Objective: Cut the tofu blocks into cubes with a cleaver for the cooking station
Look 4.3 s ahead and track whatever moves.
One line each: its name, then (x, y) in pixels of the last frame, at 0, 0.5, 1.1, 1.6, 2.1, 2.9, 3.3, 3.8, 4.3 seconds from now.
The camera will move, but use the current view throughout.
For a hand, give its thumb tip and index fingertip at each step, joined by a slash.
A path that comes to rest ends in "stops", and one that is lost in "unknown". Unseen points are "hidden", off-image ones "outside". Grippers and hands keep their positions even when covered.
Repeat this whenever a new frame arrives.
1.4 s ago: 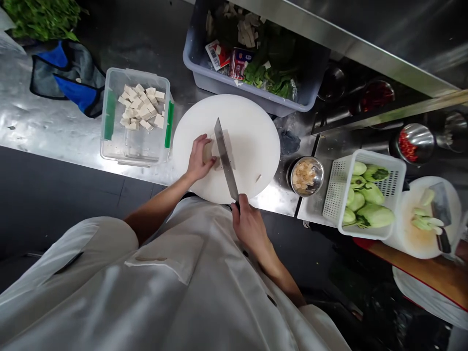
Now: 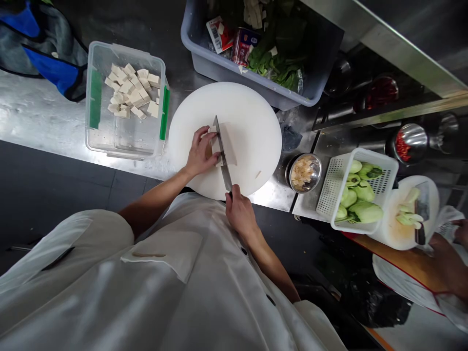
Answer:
steel cleaver with black handle: (224, 159) (236, 155) (234, 154) (229, 156) (254, 158) (238, 176) (255, 158) (254, 165) (241, 168)
white tofu block: (219, 147) (219, 147) (219, 147) (219, 147) (219, 147) (218, 156) (225, 149) (228, 146) (224, 148)
left hand: (222, 156)/(217, 135) (229, 155)/(224, 135) (231, 156)/(224, 138) (224, 130)/(229, 125) (230, 128)/(227, 123) (211, 163)/(231, 146) (221, 161)/(232, 140) (230, 160)/(237, 135) (229, 157)/(235, 141)
right hand: (228, 195)/(228, 195) (240, 201)/(240, 202) (238, 199)/(238, 199) (232, 193)/(232, 192) (251, 211)/(250, 211) (245, 202)/(243, 200) (274, 172)/(267, 168) (253, 201)/(253, 200) (235, 213)/(234, 212)

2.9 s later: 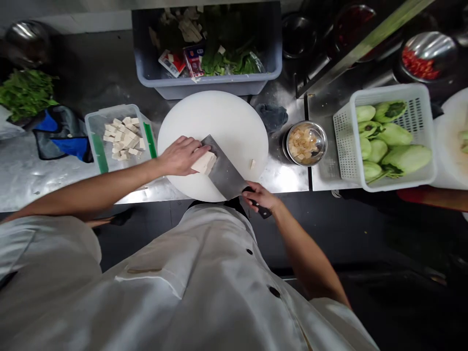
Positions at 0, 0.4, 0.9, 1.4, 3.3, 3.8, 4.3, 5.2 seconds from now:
steel cleaver with black handle: (227, 174) (235, 151) (237, 157) (223, 165) (285, 173) (259, 155) (238, 167) (216, 168)
white tofu block: (203, 162) (208, 154) (208, 150) (202, 154) stops
left hand: (199, 171)/(210, 149) (208, 165)/(210, 144) (214, 161)/(212, 137) (213, 160)/(213, 143) unknown
right hand: (241, 195)/(242, 194) (257, 156)/(253, 156) (248, 192)/(249, 191) (231, 209)/(232, 208) (293, 202)/(291, 202) (272, 189)/(271, 190) (250, 200)/(249, 198) (226, 213)/(226, 214)

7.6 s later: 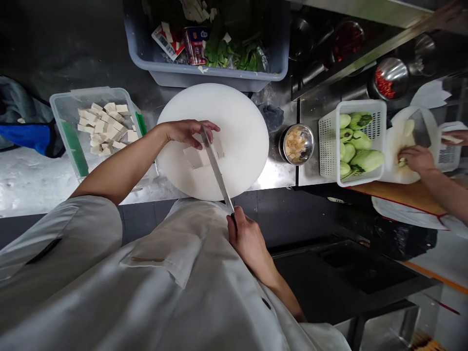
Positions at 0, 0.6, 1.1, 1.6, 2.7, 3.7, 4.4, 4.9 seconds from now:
steel cleaver with black handle: (217, 171) (213, 175) (210, 173) (208, 176) (208, 171) (201, 173) (198, 173) (232, 155)
left hand: (206, 152)/(211, 146) (204, 153)/(206, 150) (196, 158)/(202, 150) (198, 158)/(203, 151) (189, 167)/(186, 148) (190, 166)/(189, 152) (183, 159)/(178, 138) (180, 3)/(187, 2)
right hand: (230, 217)/(229, 219) (222, 209)/(222, 209) (222, 222)/(223, 224) (220, 220)/(220, 221) (219, 222)/(219, 222) (211, 214)/(211, 215) (209, 216)/(210, 216) (236, 214)/(239, 213)

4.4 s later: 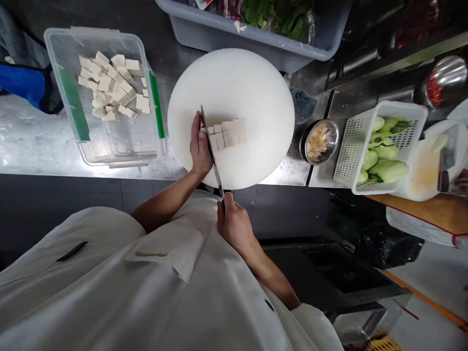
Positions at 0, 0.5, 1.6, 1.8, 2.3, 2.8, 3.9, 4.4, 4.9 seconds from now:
steel cleaver with black handle: (212, 156) (261, 139) (257, 161) (244, 153) (194, 142) (145, 91) (263, 140) (259, 139) (231, 143)
white tofu block: (227, 135) (227, 135) (227, 135) (225, 130) (167, 116) (83, 84) hidden hidden hidden
small tofu piece: hidden hidden hidden hidden hidden (141, 140) (155, 139) (206, 139) (216, 135)
left hand: (200, 136)/(196, 110) outside outside (225, 86)/(229, 101) (131, 93)/(158, 95) unknown
right hand: (219, 204)/(219, 204) (254, 207)/(256, 207) (255, 190)/(254, 192) (244, 185)/(244, 186) (200, 173)/(204, 174) (158, 118)/(169, 117) (259, 175)/(263, 175) (258, 176)/(258, 175) (240, 185)/(240, 183)

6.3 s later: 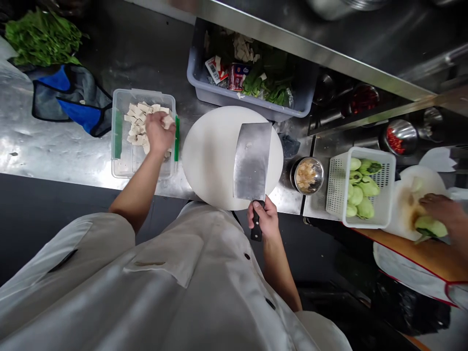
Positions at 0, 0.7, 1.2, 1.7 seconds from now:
steel cleaver with black handle: (252, 164) (246, 172) (260, 173) (288, 196)
left hand: (180, 126)/(173, 120) (243, 152)/(237, 152) (239, 177)/(236, 174) (245, 61)/(241, 64)
right hand: (253, 201)/(254, 206) (252, 207)/(250, 209) (261, 209)/(260, 212) (283, 224)/(282, 230)

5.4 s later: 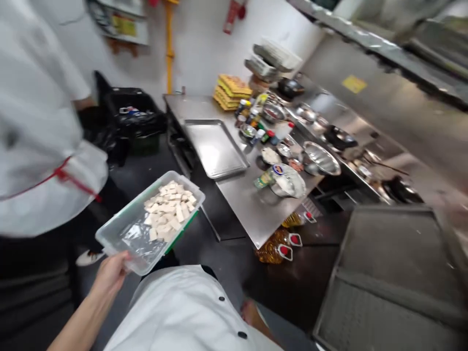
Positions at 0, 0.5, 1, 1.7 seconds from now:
clear plastic tub with green clips holding tofu cubes: (152, 221) (147, 134) (116, 105) (29, 78)
left hand: (132, 255)/(127, 251) (136, 155)/(132, 152) (108, 119)/(106, 120) (43, 96)/(40, 96)

